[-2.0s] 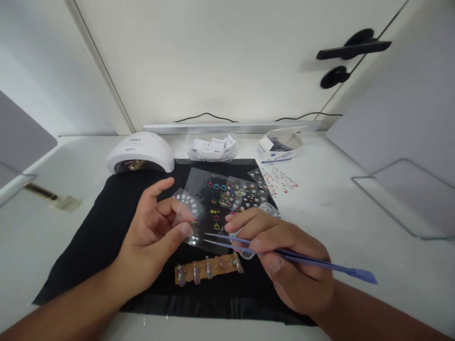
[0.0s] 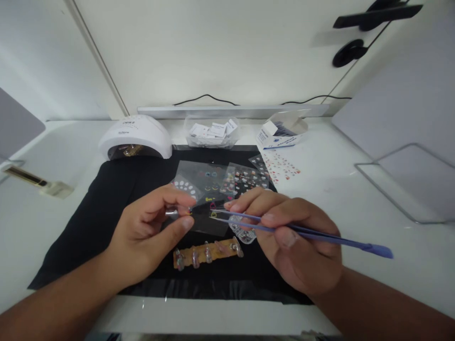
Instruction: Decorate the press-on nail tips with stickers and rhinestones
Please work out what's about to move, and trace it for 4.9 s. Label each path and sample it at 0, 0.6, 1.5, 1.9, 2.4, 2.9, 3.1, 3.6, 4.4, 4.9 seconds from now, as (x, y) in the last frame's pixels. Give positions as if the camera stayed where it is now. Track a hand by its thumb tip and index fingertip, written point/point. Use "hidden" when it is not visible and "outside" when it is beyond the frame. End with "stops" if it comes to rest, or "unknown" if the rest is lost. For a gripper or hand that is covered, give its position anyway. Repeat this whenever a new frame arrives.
purple tweezers: (301, 233) (291, 223) (296, 244) (297, 246) (305, 241) (312, 247) (311, 246) (302, 245) (303, 247) (295, 242)
clear sheet of neon doodle stickers: (202, 199) (207, 190) (202, 197) (208, 198) (207, 199) (210, 207) (211, 209) (211, 210) stops
left hand: (190, 217)/(197, 204) (195, 229)/(194, 185) (200, 234)/(208, 215) (206, 243)/(215, 221) (199, 240)/(213, 220) (200, 242)/(215, 230) (201, 242)/(215, 235) (200, 239)/(212, 234) (201, 244)/(212, 239) (200, 242)/(212, 235)
right hand: (280, 229)/(265, 224) (274, 218)/(263, 217) (278, 246)/(259, 239) (276, 256)/(254, 253) (272, 252)/(257, 258) (277, 253)/(267, 266) (278, 253)/(269, 270) (277, 256)/(263, 269) (284, 266)/(268, 276) (277, 251)/(252, 252)

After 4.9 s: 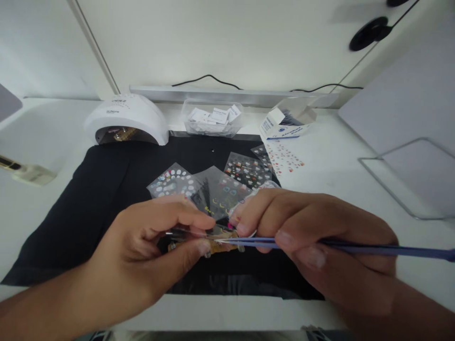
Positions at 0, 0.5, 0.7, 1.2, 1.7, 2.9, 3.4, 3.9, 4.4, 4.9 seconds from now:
purple tweezers: (341, 248) (338, 227) (316, 216) (294, 211) (298, 212) (316, 207) (316, 209) (280, 207) (262, 202) (259, 201)
clear sheet of neon doodle stickers: (214, 204) (205, 195) (193, 186) (200, 192) stops
tiny blue nail sticker: (215, 240) (218, 241) (216, 241) (216, 246) (213, 246) (216, 223) (219, 225) (213, 236) (209, 238) (207, 238)
left hand: (201, 237)/(216, 231) (202, 230)/(210, 208) (186, 200)/(191, 198) (195, 226)/(205, 227) (204, 238)/(206, 250) (198, 232)/(211, 225) (204, 243)/(216, 232) (202, 253)/(203, 231) (203, 250)/(198, 246) (204, 251)/(198, 250)
right hand: (308, 256)/(277, 258) (300, 232)/(285, 225) (277, 222)/(280, 218) (256, 220)/(266, 216) (259, 220)/(267, 221) (305, 201)/(296, 201) (298, 199)/(301, 198) (245, 210)/(253, 210) (233, 211)/(238, 208) (230, 211)/(235, 209)

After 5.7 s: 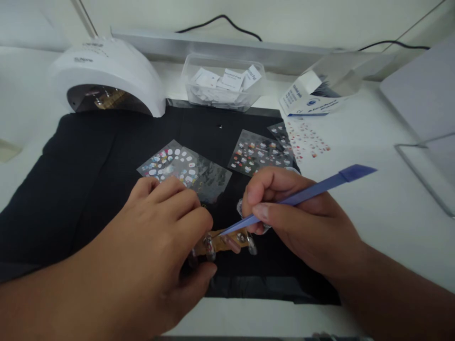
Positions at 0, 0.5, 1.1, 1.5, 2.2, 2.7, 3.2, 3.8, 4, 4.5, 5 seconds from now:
purple tweezers: (294, 199) (296, 200) (321, 185) (352, 171) (361, 167) (360, 163) hidden hidden hidden hidden hidden
clear sheet of neon doodle stickers: (203, 175) (203, 175) (203, 175) (203, 175) (203, 175) (203, 175) (203, 175) (200, 182) (198, 177) (198, 170) (215, 150)
left hand: (206, 245)/(202, 246) (205, 253)/(213, 257) (201, 239)/(212, 256) (200, 232)/(223, 248) (199, 235)/(220, 254) (173, 163)/(180, 161) (160, 153)/(163, 141) (178, 171)/(176, 152) (180, 170)/(178, 153) (186, 164)/(186, 146) (190, 151)/(190, 134)
right hand: (250, 208)/(256, 206) (249, 211)/(255, 208) (268, 188)/(278, 184) (290, 170)/(309, 166) (293, 164)/(315, 163) (309, 153)/(315, 159) unknown

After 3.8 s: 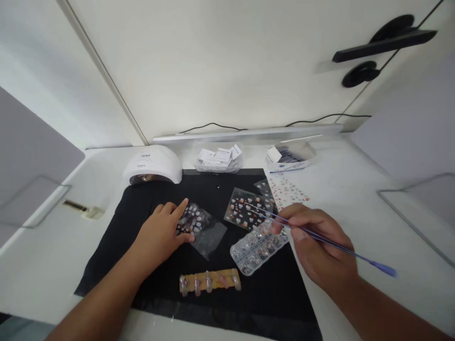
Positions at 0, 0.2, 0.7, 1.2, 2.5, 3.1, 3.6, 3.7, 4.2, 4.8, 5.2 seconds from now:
purple tweezers: (320, 238) (322, 247) (325, 272) (306, 253) (273, 272) (264, 295) (252, 287) (253, 288) (260, 293) (273, 311) (269, 323)
clear sheet of neon doodle stickers: (201, 231) (200, 227) (199, 223) (205, 213) (204, 255) (210, 237) (212, 239) (212, 239) (210, 241) (212, 252) (207, 256)
left hand: (187, 223)/(185, 209) (187, 223)/(186, 210) (191, 219)/(191, 206) (190, 215)/(191, 202) (196, 254)/(193, 224) (194, 259)/(196, 245) (195, 263)/(205, 260) (195, 263)/(206, 255) (194, 266)/(203, 272) (194, 272)/(204, 253) (191, 264)/(202, 255)
right hand: (293, 228)/(290, 226) (293, 230)/(290, 229) (284, 251)/(281, 248) (280, 241)/(275, 240) (258, 268)/(249, 263) (251, 293)/(236, 285) (247, 290)/(233, 282) (247, 292)/(232, 284) (254, 296)/(237, 285) (249, 306)/(235, 297) (242, 324)/(236, 317)

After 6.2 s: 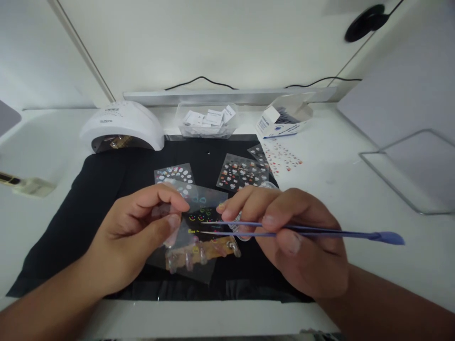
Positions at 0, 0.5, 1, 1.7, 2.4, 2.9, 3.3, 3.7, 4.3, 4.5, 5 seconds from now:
purple tweezers: (303, 231) (322, 222) (346, 229) (324, 257) (295, 254) (291, 250) (292, 249) (296, 249) (295, 249) (292, 248) (302, 230)
clear sheet of neon doodle stickers: (191, 230) (202, 197) (213, 193) (207, 197) (212, 203) (213, 203) (211, 208) (211, 208) (211, 209) (209, 209) (196, 198)
left hand: (181, 212)/(188, 209) (175, 213)/(168, 156) (187, 230)/(186, 190) (194, 232)/(202, 207) (190, 220)/(203, 211) (190, 218)/(201, 212) (192, 226)/(201, 225) (192, 227)/(200, 225) (192, 229)/(201, 225) (192, 229)/(202, 219) (178, 199)/(183, 185)
right hand: (281, 237)/(266, 235) (297, 214)/(285, 216) (310, 212)/(301, 213) (284, 256)/(265, 252) (270, 258)/(252, 250) (261, 243)/(246, 241) (266, 248)/(247, 248) (269, 252)/(249, 250) (263, 246)/(246, 241) (265, 243)/(248, 238) (266, 219)/(260, 217)

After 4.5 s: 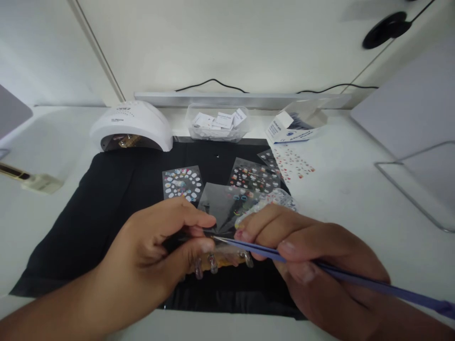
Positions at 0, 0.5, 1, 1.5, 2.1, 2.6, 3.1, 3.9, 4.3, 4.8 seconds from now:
purple tweezers: (333, 273) (341, 251) (322, 247) (318, 245) (318, 239) (319, 236) (324, 235) hidden outside (363, 264)
clear sheet of neon doodle stickers: (221, 217) (205, 203) (193, 196) stops
tiny yellow nail sticker: (212, 236) (220, 240) (217, 257) (216, 254) (217, 249) (220, 242) (223, 246) hidden hidden (258, 277)
left hand: (205, 238)/(217, 228) (190, 204)/(195, 190) (199, 238)/(209, 237) (211, 248)/(209, 261) (212, 242)/(212, 253) (210, 239)/(216, 243) (211, 242)/(217, 245) (222, 268)/(234, 238) (222, 255)/(236, 237) (224, 254)/(239, 239)
right hand: (294, 262)/(281, 258) (292, 234)/(289, 233) (281, 241)/(278, 240) (277, 243)/(273, 240) (290, 236)/(285, 232) (293, 229)/(289, 226) (293, 226)/(294, 225) unknown

